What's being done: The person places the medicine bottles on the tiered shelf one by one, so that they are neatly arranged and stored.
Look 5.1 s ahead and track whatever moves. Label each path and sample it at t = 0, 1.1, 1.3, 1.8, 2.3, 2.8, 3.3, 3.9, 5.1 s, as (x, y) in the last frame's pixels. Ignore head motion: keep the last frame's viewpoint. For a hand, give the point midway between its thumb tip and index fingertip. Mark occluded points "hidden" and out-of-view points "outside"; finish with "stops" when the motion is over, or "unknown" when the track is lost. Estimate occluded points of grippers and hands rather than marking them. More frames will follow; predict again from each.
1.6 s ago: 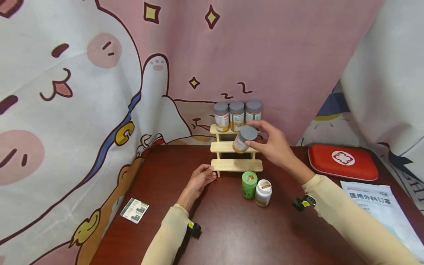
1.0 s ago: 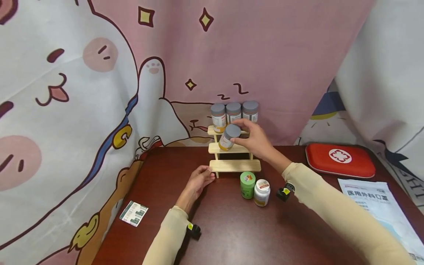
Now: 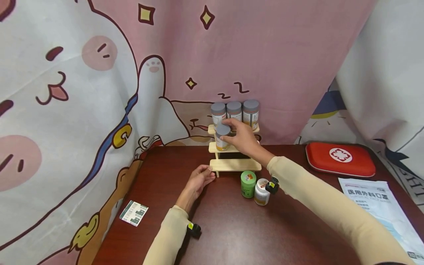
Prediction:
white medicine bottle: (262, 191) (262, 191) (262, 191) (262, 191) (262, 191) (262, 191) (262, 191) (262, 191) (267, 185)
right hand: (226, 130) (226, 131) (227, 132) (229, 145) (245, 163) (263, 182) (270, 185) (269, 185) (273, 182)

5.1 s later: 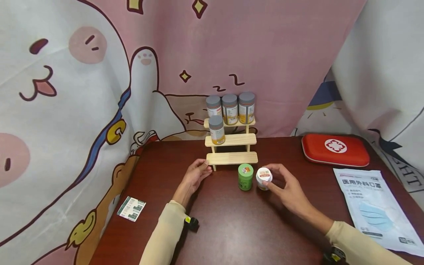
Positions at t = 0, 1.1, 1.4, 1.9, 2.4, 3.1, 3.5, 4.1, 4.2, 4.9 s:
white medicine bottle: (264, 178) (264, 156) (262, 151) (252, 144) (245, 135) (237, 132) (235, 130) (232, 128) stops
right hand: (269, 175) (270, 152) (269, 148) (260, 139) (253, 133) (245, 127) (241, 123) (238, 122) (238, 122) (238, 125)

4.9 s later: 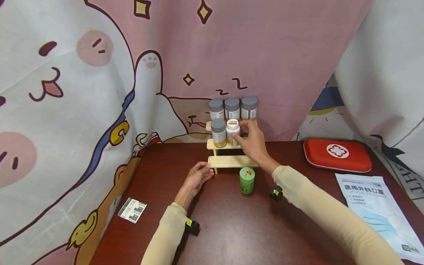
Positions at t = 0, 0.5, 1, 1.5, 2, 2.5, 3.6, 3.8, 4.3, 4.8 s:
green medicine bottle: (247, 180) (247, 180) (247, 180) (247, 180) (247, 181) (247, 181) (249, 156) (249, 149) (249, 141) (251, 134)
right hand: (240, 128) (245, 136) (249, 156) (248, 173) (250, 175) (250, 176) (253, 149) (253, 144) (253, 135) (255, 128)

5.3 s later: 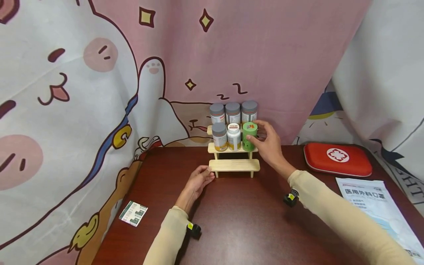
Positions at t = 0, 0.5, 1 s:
right hand: (255, 128) (256, 130) (262, 143)

